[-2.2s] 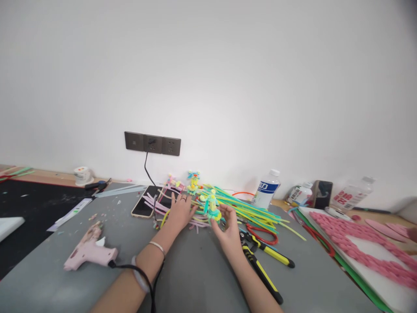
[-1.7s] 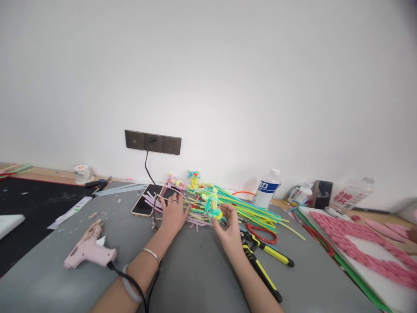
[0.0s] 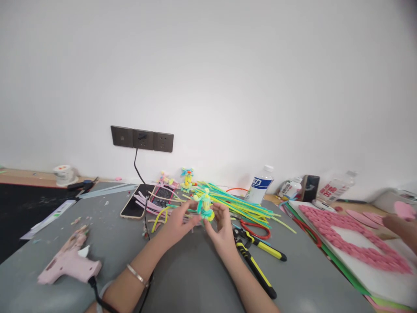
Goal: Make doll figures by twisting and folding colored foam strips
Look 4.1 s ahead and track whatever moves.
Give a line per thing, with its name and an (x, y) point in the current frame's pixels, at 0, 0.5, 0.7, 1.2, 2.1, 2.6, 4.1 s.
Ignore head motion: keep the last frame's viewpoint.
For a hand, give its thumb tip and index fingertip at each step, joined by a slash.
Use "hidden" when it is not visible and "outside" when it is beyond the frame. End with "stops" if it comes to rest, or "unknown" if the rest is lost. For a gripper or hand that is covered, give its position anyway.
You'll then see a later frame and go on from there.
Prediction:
left hand: (198, 214)/(200, 204) (201, 218)/(200, 209) (202, 219)/(200, 209) (203, 222)/(201, 210) (196, 217)/(196, 204) stops
right hand: (205, 218)/(213, 206) (206, 219)/(212, 207) (205, 219)/(212, 206) (203, 221)/(214, 204) (203, 222)/(199, 215) stops

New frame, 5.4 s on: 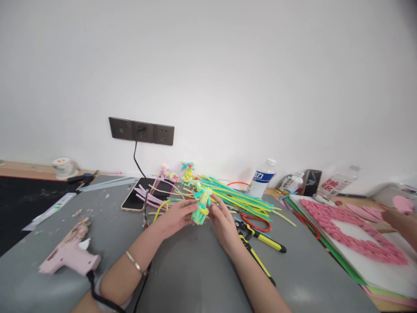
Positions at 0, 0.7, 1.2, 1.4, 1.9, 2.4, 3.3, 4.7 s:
green and yellow doll figure: (202, 206) (206, 212) (204, 215) (207, 212) (206, 199) (183, 182) (166, 178) (165, 177)
left hand: (201, 205)/(202, 204) (203, 209)/(207, 210) (204, 215)/(207, 211) (203, 211)/(205, 210) (198, 204)/(200, 203) (187, 192)/(190, 189) (175, 184)/(171, 178) (173, 184)/(170, 180)
right hand: (213, 204)/(210, 194) (209, 208)/(211, 191) (207, 209)/(208, 195) (212, 206)/(213, 192) (208, 193)/(209, 182) (180, 180)/(177, 169) (185, 174)/(184, 173) (190, 171)/(191, 169)

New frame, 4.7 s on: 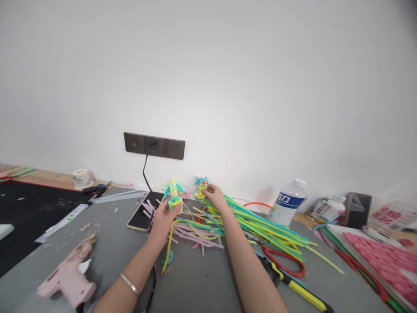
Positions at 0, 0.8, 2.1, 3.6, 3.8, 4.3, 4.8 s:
green and yellow doll figure: (174, 194) (162, 191) (164, 193) (167, 193) (167, 193) (167, 195) (171, 186)
pink doll figure: (184, 193) (172, 183) (184, 182) (185, 185) stops
left hand: (182, 202)/(180, 197) (172, 196)/(168, 191) (174, 197)/(170, 193) (176, 198)/(173, 194) (176, 198)/(174, 195) (176, 198)/(171, 192) (174, 199)/(167, 191)
right hand: (201, 187)/(202, 184) (176, 186)/(176, 182) (188, 181)/(189, 178) (189, 183)/(190, 179) (188, 176)/(189, 174) (169, 182)/(167, 177) (173, 179)/(173, 177)

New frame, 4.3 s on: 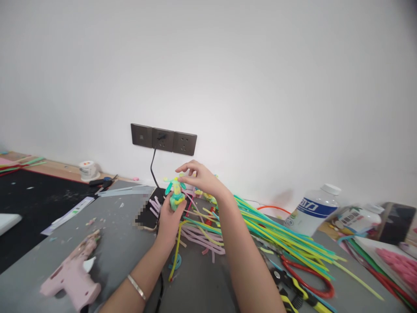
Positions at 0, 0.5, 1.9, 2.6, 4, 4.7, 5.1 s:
green and yellow doll figure: (175, 193) (180, 184) (188, 182) stops
left hand: (186, 198)/(180, 190) (183, 198)/(175, 189) (181, 199)/(178, 193) (181, 200)/(179, 194) (186, 203)/(179, 221) (205, 221)/(201, 217) (204, 220)/(202, 224)
right hand: (178, 180)/(176, 175) (183, 177)/(183, 174) (189, 178)/(188, 176) (196, 176)/(191, 174) unknown

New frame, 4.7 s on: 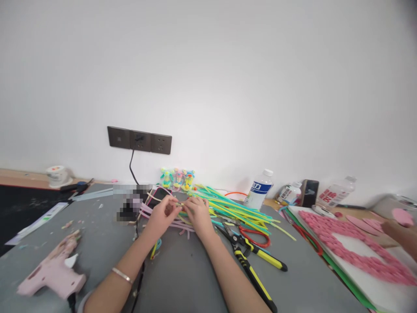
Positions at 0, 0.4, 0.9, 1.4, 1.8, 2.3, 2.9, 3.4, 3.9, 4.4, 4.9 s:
pale yellow fuzzy strip: (182, 205) (180, 206) (179, 191) (178, 173) (154, 136) (192, 197) (185, 185) (180, 186) (185, 199) stops
left hand: (180, 207)/(178, 205) (180, 206)/(178, 210) (154, 187)/(151, 192) (145, 185)/(148, 181) (144, 186)/(144, 183) (173, 196)/(170, 200) (162, 190)/(158, 190) (164, 191)/(160, 191) (176, 198)/(178, 200) (183, 204)/(180, 218) (185, 205)/(183, 218)
right hand: (183, 204)/(180, 206) (181, 206)/(176, 208) (210, 197)/(206, 189) (205, 198)/(205, 188) (198, 201)/(198, 189) (200, 196)/(195, 194) (210, 189)/(206, 191) (204, 191)/(200, 191) (204, 190)/(198, 198) (189, 198)/(178, 205) (185, 202)/(176, 204)

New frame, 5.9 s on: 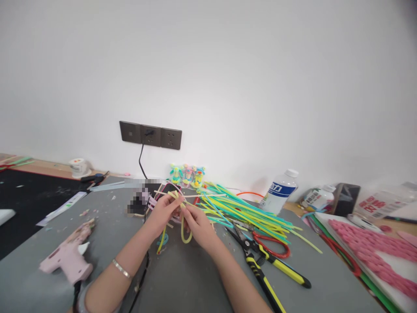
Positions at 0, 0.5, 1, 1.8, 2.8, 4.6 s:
pale yellow fuzzy strip: (184, 218) (184, 215) (183, 217) (185, 203) (184, 199) (188, 210)
left hand: (187, 197)/(181, 204) (184, 197)/(183, 195) (185, 197)/(185, 195) (177, 190)/(176, 190) (174, 187)/(173, 188) (178, 191)/(178, 192)
right hand: (182, 206)/(184, 222) (187, 201)/(184, 212) (181, 205)/(179, 219) (191, 201)/(183, 216) (196, 204)/(198, 220) (226, 216)/(227, 198)

